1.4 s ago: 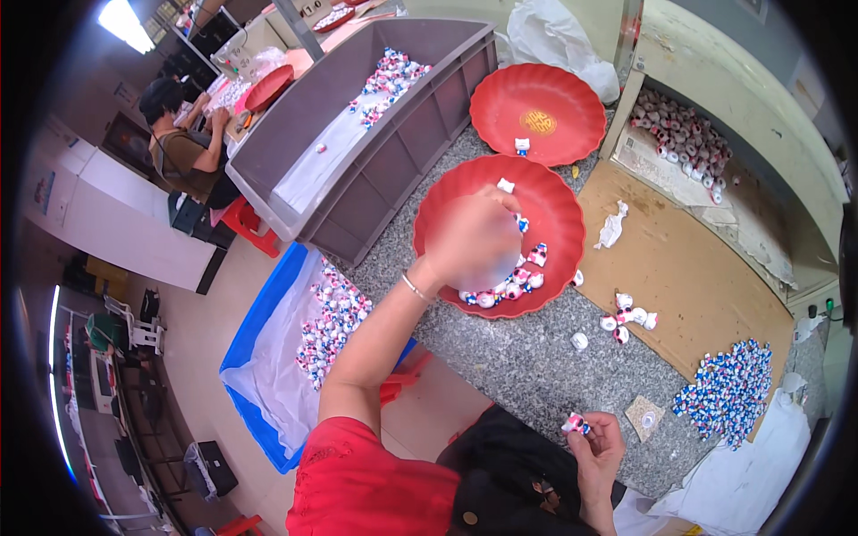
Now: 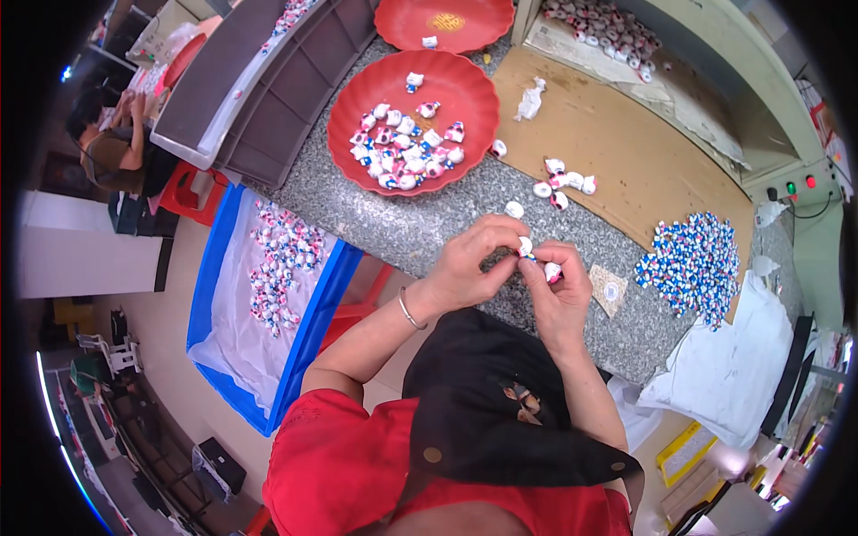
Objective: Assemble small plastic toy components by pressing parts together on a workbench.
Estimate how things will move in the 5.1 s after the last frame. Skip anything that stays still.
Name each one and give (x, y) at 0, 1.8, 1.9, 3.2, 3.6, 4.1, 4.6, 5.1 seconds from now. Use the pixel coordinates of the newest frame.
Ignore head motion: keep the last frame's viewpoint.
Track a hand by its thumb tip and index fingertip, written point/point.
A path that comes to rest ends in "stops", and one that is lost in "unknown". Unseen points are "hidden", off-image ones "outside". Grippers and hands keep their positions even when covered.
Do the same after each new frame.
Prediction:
small white, pink and blue cat figurine: (552, 272) (555, 293) (555, 295) (557, 282) (563, 282) (559, 281) hidden hidden
small white, pink and blue cat figurine: (526, 248) (529, 277) (529, 277) (536, 256) (544, 258) (544, 268) (538, 280) (535, 279)
left hand: (512, 255)/(518, 245) (517, 275)/(535, 258) (517, 276)/(535, 258) (526, 264)/(545, 237) (529, 263)/(545, 234) (528, 270)/(542, 244) (527, 271)/(541, 252) (528, 272)/(542, 255)
right hand: (521, 264)/(533, 258) (526, 281)/(537, 277) (527, 282)/(537, 278) (535, 269)/(541, 263) (541, 269)/(547, 266) (540, 276)/(547, 249) (536, 282)/(540, 257) (537, 279)/(541, 256)

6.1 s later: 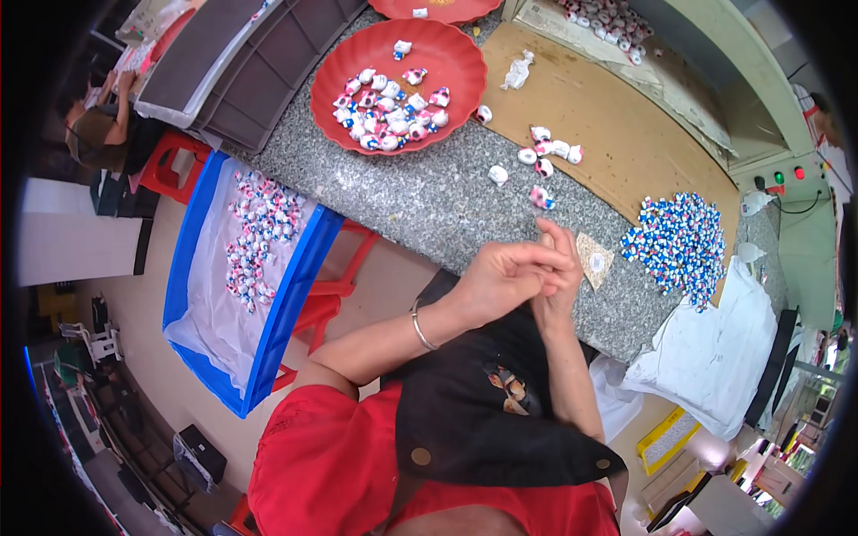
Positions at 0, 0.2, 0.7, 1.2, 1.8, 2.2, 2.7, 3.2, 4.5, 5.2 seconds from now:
small white, pink and blue cat figurine: hidden hidden hidden (565, 240) (557, 241) (546, 226) (555, 216) (540, 252) (547, 241) (535, 243)
small white, pink and blue cat figurine: (542, 198) (542, 198) (538, 182) (550, 219) (533, 223) (509, 202) (539, 208) (533, 216) (536, 225) (521, 225)
small white, pink and blue cat figurine: (401, 50) (401, 50) (401, 50) (401, 50) (401, 50) (401, 50) (405, 49) (441, 70) (508, 198) (497, 205)
left hand: (541, 282)/(565, 266) (512, 238)/(524, 225) (528, 192)/(538, 174) (529, 241)/(534, 206) (521, 235)/(528, 203) (502, 209)/(507, 198) (415, 58)/(410, 52) (430, 73)/(445, 56) (495, 209)/(520, 180) (498, 220)/(513, 185)
right hand: (547, 237)/(543, 223) (554, 243)/(549, 229) (550, 254)/(545, 240) (532, 228)/(544, 210) (531, 233)/(539, 208) (515, 223)/(526, 197) (544, 217)/(542, 203) (539, 227)/(535, 203) (523, 227)/(518, 204) (513, 231)/(512, 203)

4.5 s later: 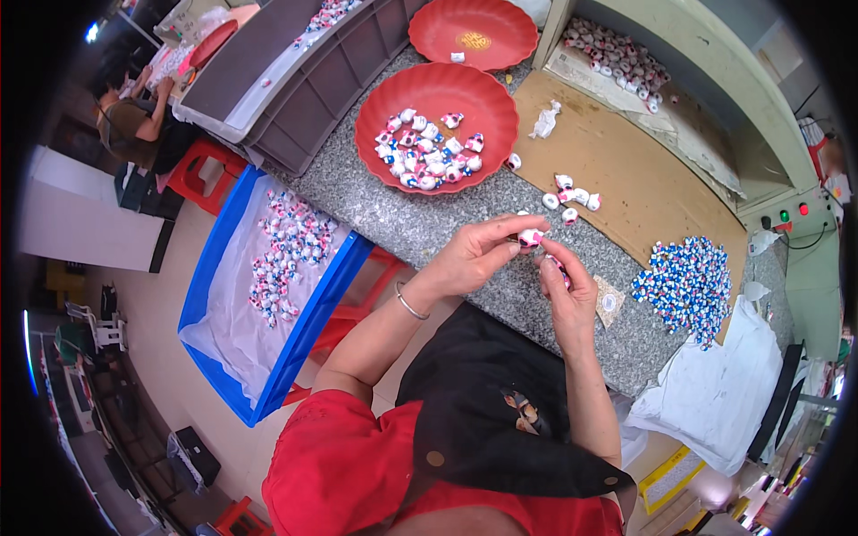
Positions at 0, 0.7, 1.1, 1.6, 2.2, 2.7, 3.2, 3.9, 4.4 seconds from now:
small white, pink and blue cat figurine: (563, 279) (553, 280) (552, 290) (539, 288) (537, 287) (537, 283) (538, 297) stops
small white, pink and blue cat figurine: (555, 264) (543, 264) (541, 269) (541, 259) (532, 265) (543, 260) (547, 274) hidden hidden
small white, pink and blue cat figurine: (531, 239) (520, 244) (496, 251) (504, 248) hidden hidden hidden hidden hidden
small white, pink and blue cat figurine: (452, 121) (452, 121) (452, 121) (452, 121) (451, 119) (505, 192) (520, 224) (530, 262) (530, 265)
left hand: (518, 248)/(542, 222) (520, 258)/(535, 227) (505, 259)/(518, 239) (513, 261)/(525, 240) (455, 128)/(448, 111) (497, 205)/(502, 180) (508, 238)/(518, 212) (527, 272)/(542, 243) (483, 146)/(467, 130)
right hand: (542, 265)/(539, 244) (533, 268)/(533, 242) (525, 279)/(530, 252) (539, 263)/(532, 243) (540, 267)/(531, 246) (537, 259)/(529, 239) (537, 272)/(533, 250) (538, 262)/(533, 248) (534, 265)/(532, 254)

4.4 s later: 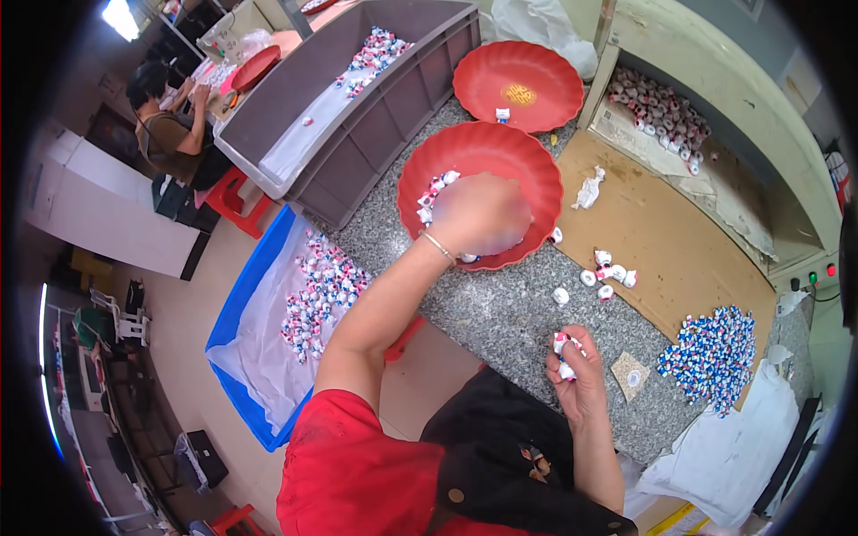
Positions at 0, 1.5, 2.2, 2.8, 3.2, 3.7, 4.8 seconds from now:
small white, pink and blue cat figurine: hidden (542, 292) (565, 361) hidden hidden hidden hidden
left hand: (526, 216)/(511, 197) (534, 309)/(551, 278) (555, 373)/(570, 354) (474, 193)/(478, 185) (495, 229)/(502, 218) (492, 221)/(505, 213) (493, 238)/(514, 213)
right hand: (565, 344)/(564, 331) (556, 354)/(560, 336) (585, 324)/(558, 317) (584, 331)/(566, 325) (588, 321)/(570, 305) (587, 325)/(568, 309) (590, 331)/(573, 316)

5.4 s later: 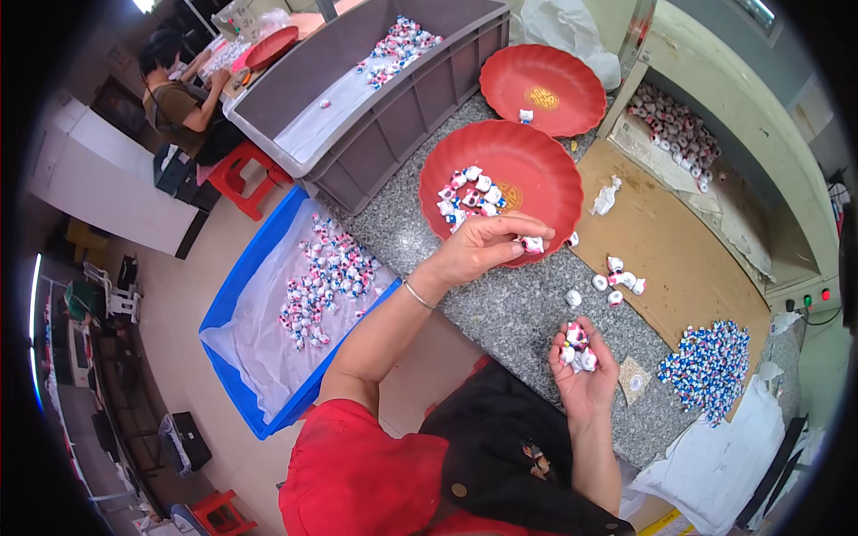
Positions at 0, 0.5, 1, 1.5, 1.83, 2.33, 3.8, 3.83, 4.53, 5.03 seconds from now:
handful of cat figurines: (578, 348) (574, 347) (565, 294) (551, 299) (558, 307) (558, 326) (552, 337) (552, 337) (557, 329) (562, 339)
left hand: (521, 250)/(543, 232) (519, 246)/(533, 218) (524, 258)/(536, 233) (523, 311)/(537, 296) (529, 319)/(546, 308) (522, 298)/(540, 271) (517, 293)/(532, 265) (516, 291)/(531, 264) (512, 259)/(515, 225) (542, 320)/(549, 292)
right hand: (598, 333)/(582, 318) (594, 332)/(577, 316) (587, 280)/(563, 257) (569, 282)/(544, 257) (572, 291)/(549, 267) (566, 304)/(556, 291) (559, 314)/(553, 304) (558, 314)/(552, 304) (572, 313)/(556, 289) (572, 315)/(557, 290)

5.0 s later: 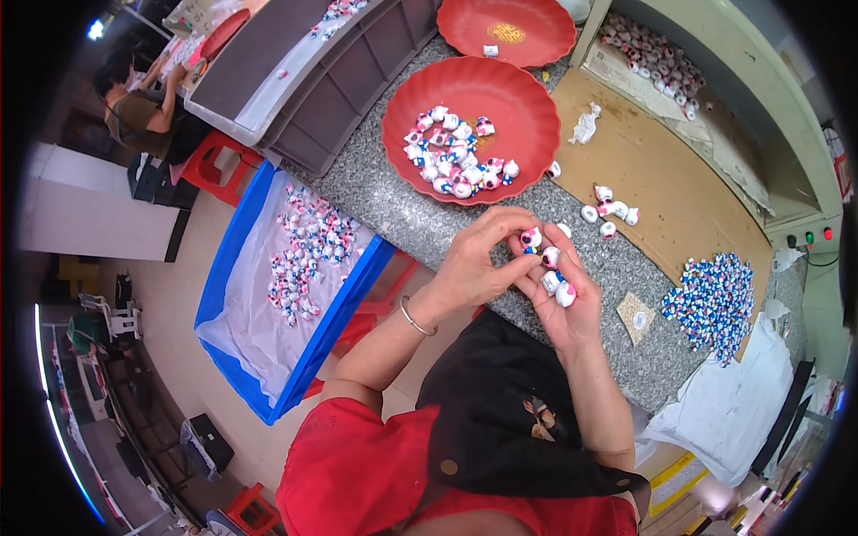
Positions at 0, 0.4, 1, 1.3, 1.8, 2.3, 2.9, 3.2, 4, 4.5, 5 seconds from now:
handful of cat figurines: (555, 277) (560, 279) (568, 280) (570, 282) (563, 287) (560, 297) (568, 297) (569, 299) (568, 279) (566, 275) (566, 271)
left hand: (531, 259)/(535, 227) (522, 244)/(526, 216) (520, 239)/(524, 216) (517, 228)/(519, 209) (541, 280)/(567, 257) (538, 281)/(557, 261) (534, 256)/(544, 223) (536, 260)/(542, 220) (560, 296)/(573, 263) (547, 273)/(562, 239) (528, 247)/(533, 211)
right hand: (563, 251)/(543, 225) (570, 253)/(550, 222) (587, 254)/(558, 236) (592, 256)/(562, 236) (589, 254)/(549, 232) (584, 255)/(539, 241) (586, 259)/(556, 262) (584, 259)/(556, 264) (599, 250)/(566, 238) (580, 273)/(573, 244) (566, 290)/(564, 241)

